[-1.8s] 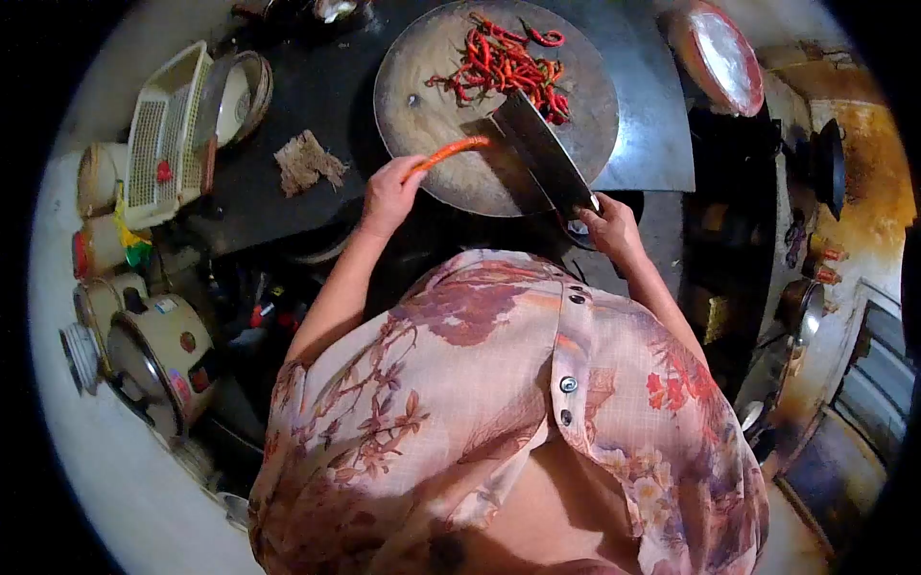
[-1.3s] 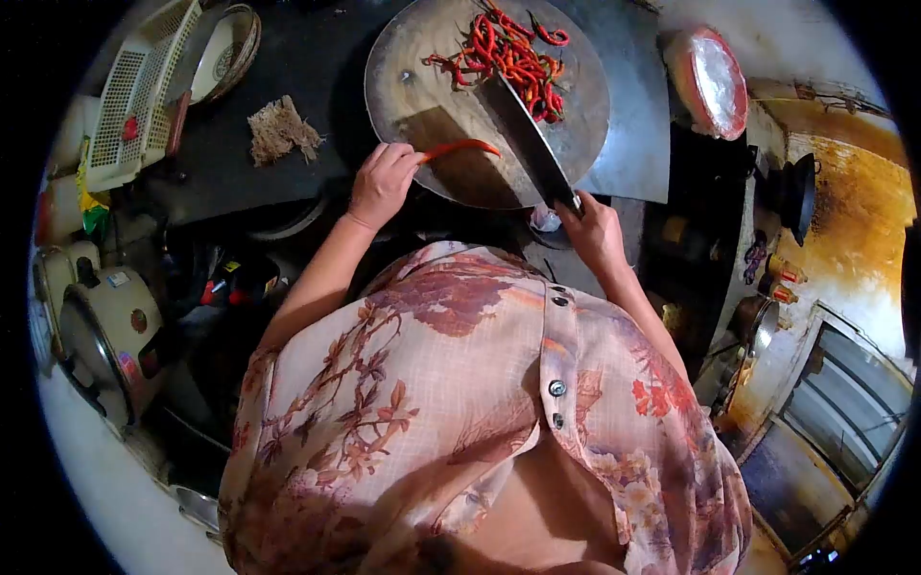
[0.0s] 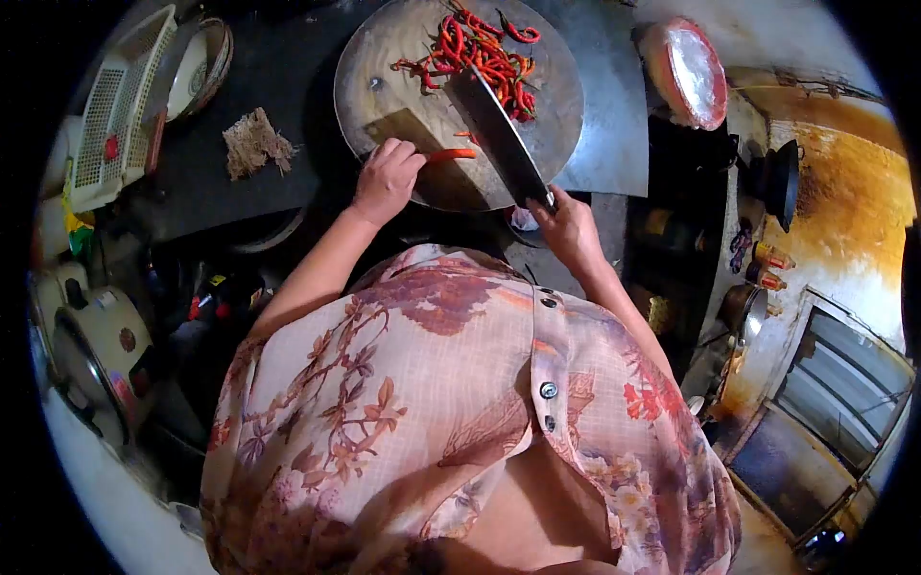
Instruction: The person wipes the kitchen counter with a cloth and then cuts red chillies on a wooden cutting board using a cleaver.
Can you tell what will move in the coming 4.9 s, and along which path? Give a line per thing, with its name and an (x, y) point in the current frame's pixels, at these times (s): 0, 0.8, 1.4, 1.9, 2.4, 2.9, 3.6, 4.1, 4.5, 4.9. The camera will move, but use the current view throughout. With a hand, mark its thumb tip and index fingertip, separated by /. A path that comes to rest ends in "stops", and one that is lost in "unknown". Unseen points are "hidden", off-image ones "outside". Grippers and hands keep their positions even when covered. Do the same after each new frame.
steel cleaver: (502, 138) (483, 150) (478, 151) (482, 136) (462, 148) (472, 140) (454, 155) (476, 148) (677, 201) (544, 187)
long orange-red chilli: (448, 154) (438, 154) (439, 156) (444, 152) (423, 164) (435, 157) hidden hidden hidden hidden
left hand: (414, 168)/(423, 158) (401, 168)/(408, 159) (406, 170)/(414, 162) (408, 171)/(416, 163) (390, 174)/(395, 165) (401, 176)/(404, 168) (408, 173)/(412, 169) (417, 167)/(417, 163) (533, 198)/(542, 180) (418, 83)/(424, 75)
right hand: (526, 205)/(537, 202) (519, 203)/(531, 198) (512, 208)/(524, 199) (514, 202)/(527, 202) (501, 202)/(514, 196) (500, 204)/(515, 202) (489, 211)/(505, 203) (504, 208)/(517, 205) (649, 252)/(645, 259) (552, 253)/(552, 257)

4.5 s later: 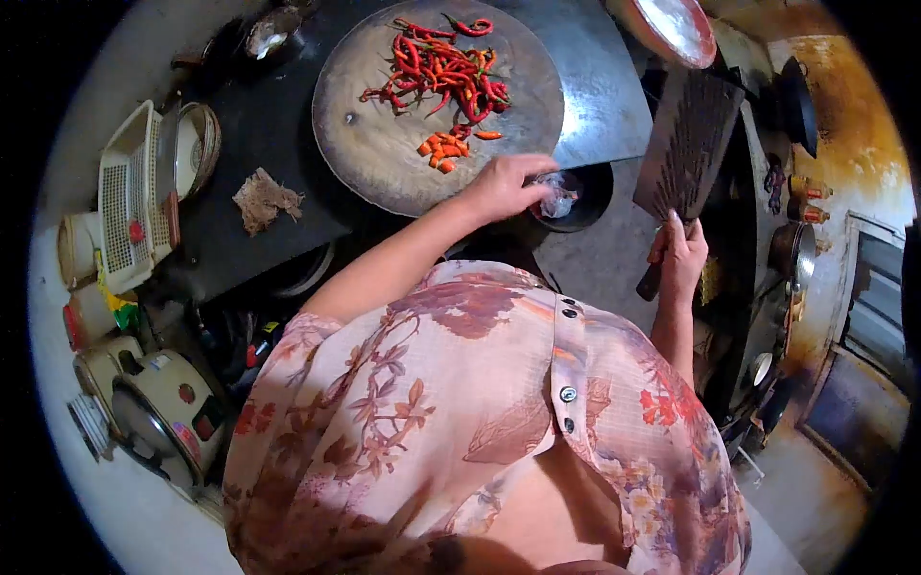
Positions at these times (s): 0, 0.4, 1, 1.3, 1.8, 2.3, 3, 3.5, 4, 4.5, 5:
steel cleaver: (686, 151) (551, 171) (479, 147) (467, 143) (456, 153) (456, 150) (459, 157) (707, 148) (614, 170) (576, 105) (507, 151)
small dark red hooked chilli: (381, 95) (394, 87) (404, 165) (405, 165) (408, 168) (427, 173) hidden hidden hidden hidden hidden
pile of whole red chillies: (443, 75) (443, 75) (443, 75) (443, 75) (443, 75) (443, 75) (443, 75) (443, 75) (430, 58) (397, 59) (397, 59)
left hand: (540, 185)/(545, 164) (402, 103)/(404, 94) (394, 178)/(390, 178) (400, 180)/(395, 183) (410, 175)/(407, 173) (431, 176)/(425, 176) (433, 179)/(431, 178) (566, 190)/(574, 166) (485, 97)/(490, 77) (397, 115)/(404, 97) (391, 110)/(385, 100)
right hand: (672, 212)/(670, 220) (574, 235)/(577, 239) (529, 205)/(542, 199) (518, 197)/(531, 191) (509, 192)/(521, 183) (509, 201)/(523, 194) (512, 200)/(524, 194) (690, 216)/(686, 224) (620, 231)/(618, 238) (599, 158)/(607, 156) (559, 212)/(560, 196)

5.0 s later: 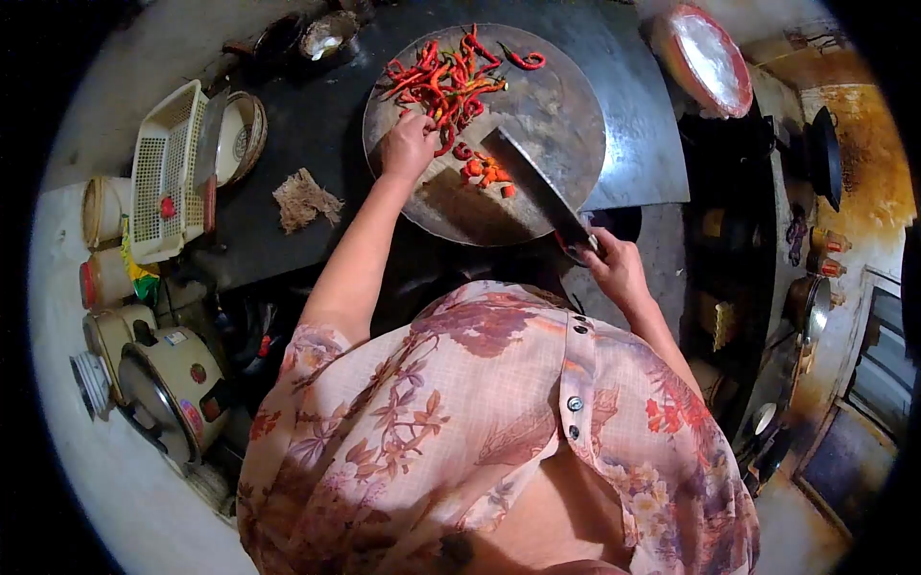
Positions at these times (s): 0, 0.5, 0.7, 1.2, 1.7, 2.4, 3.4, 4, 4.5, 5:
steel cleaver: (538, 187) (526, 177) (531, 177) (522, 191) (529, 175) (516, 185) (502, 186) (502, 191) (686, 184) (514, 209)
slender red chilli: hidden (424, 127) (442, 157) (476, 195) (479, 190) (482, 189) (472, 193) hidden hidden hidden
left hand: (434, 133)/(429, 123) (422, 129)/(417, 129) (415, 175)/(422, 175) (457, 203)/(454, 200) (459, 199)/(454, 192) (465, 197)/(463, 195) (460, 210)/(459, 206) (464, 208)/(465, 208) (570, 196)/(578, 184) (423, 139)/(416, 126)
right hand: (581, 250)/(583, 234) (564, 232)/(569, 231) (568, 233)/(573, 233) (567, 244)/(575, 235) (566, 239)/(575, 232) (554, 238)/(566, 234) (544, 238)/(558, 231) (545, 242)/(558, 237) (673, 253)/(672, 261) (555, 258)/(561, 259)

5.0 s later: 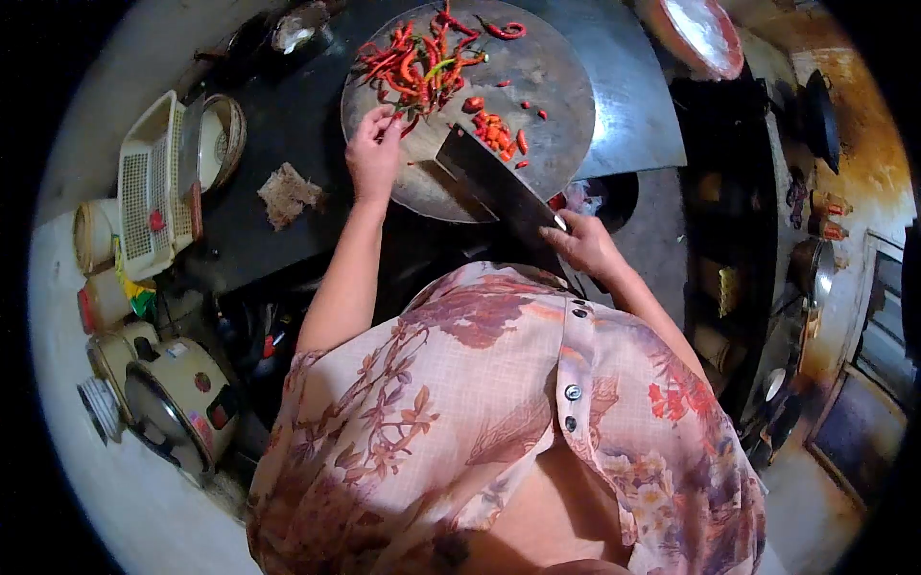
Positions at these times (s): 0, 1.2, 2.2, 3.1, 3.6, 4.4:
steel cleaver: (498, 184) (495, 160) (503, 140) (486, 160) (477, 160) (465, 173)
curled dark red chilli: (403, 126) (448, 159) (456, 143) (458, 171) (454, 177) (437, 186)
left hand: (396, 121)/(389, 109) (430, 156)/(427, 154) (442, 160)/(440, 155) (447, 174)/(443, 173) (452, 186)/(441, 188) (435, 191)/(432, 186)
right hand: (545, 232)/(552, 233) (544, 216)/(556, 208) (544, 199)/(561, 199) (530, 215)/(543, 206) (529, 214)/(543, 206) (518, 220)/(532, 213)

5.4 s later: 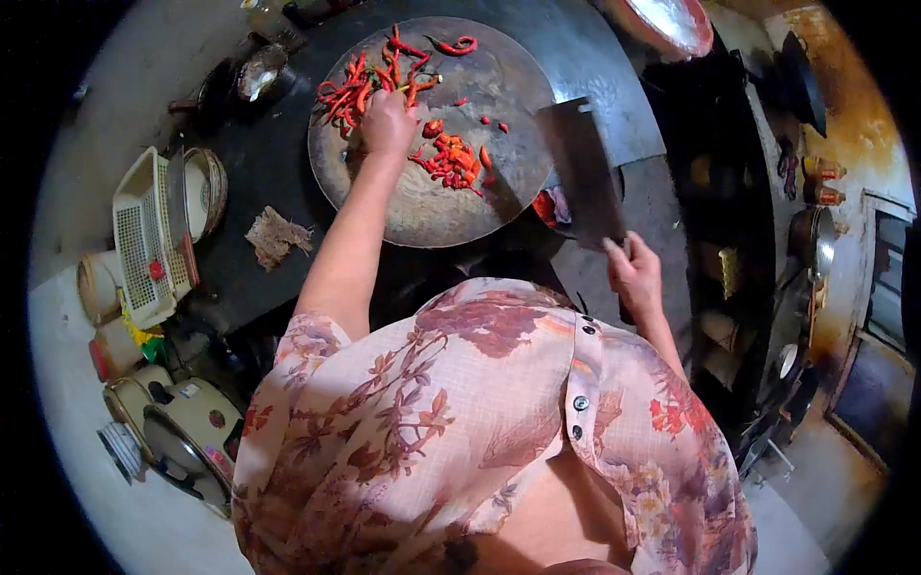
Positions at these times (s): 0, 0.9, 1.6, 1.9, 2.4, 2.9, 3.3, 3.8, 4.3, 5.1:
steel cleaver: (583, 175) (470, 189) (462, 183) (455, 186) (452, 193) (470, 184) (643, 142) (496, 214) (490, 192) (461, 183)
thin red chilli: (401, 103) (430, 205) (424, 197) (427, 196) hidden hidden hidden hidden hidden hidden
curved bright red chilli: hidden hidden hidden hidden hidden hidden hidden (383, 129) (423, 183) (422, 197)
left hand: (413, 106)/(402, 103) (407, 220)/(411, 208) (411, 218)/(408, 212) (417, 219)/(417, 213) (414, 222)/(413, 222) (425, 219)/(425, 213) (523, 171)/(528, 158) (379, 138)/(381, 127) (397, 187)/(401, 177) (413, 206)/(412, 200)
right hand: (605, 243)/(607, 247) (529, 227)/(540, 216) (516, 228)/(529, 217) (512, 228)/(528, 220) (508, 235)/(519, 222) (522, 232)/(537, 223) (651, 213)/(653, 222) (548, 264)/(554, 256) (536, 242)/(545, 236) (518, 227)/(532, 218)

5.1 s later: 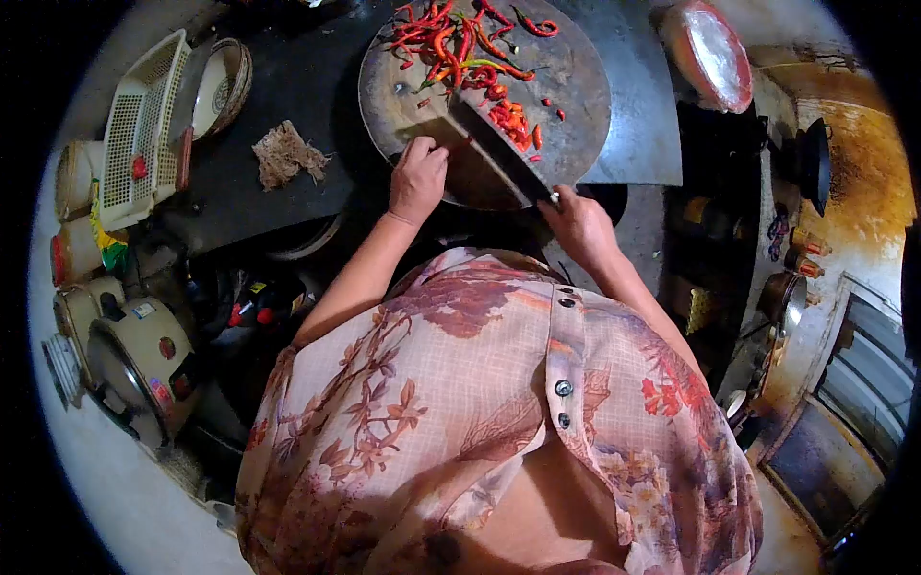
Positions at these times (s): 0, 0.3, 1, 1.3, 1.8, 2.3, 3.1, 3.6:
steel cleaver: (501, 148) (500, 140) (491, 160) (494, 162) (688, 169) (622, 190) (515, 148) (497, 149)
yellow-green chilli: (482, 63) (482, 63) (482, 63) (482, 63) (482, 63) (483, 63) (475, 150) (452, 164)
left hand: (445, 157)/(445, 151) (439, 164)/(437, 155) (445, 169)/(445, 168) (449, 172)/(448, 170) (590, 197)/(605, 174) (466, 68)/(472, 61) (446, 165)/(446, 160) (434, 190)/(437, 175)
right hand: (546, 205)/(558, 202) (542, 202)/(554, 196) (534, 212)/(549, 209) (538, 218)/(550, 212) (678, 228)/(674, 238) (628, 253)/(627, 256) (557, 212)/(568, 204) (544, 201)/(557, 198)

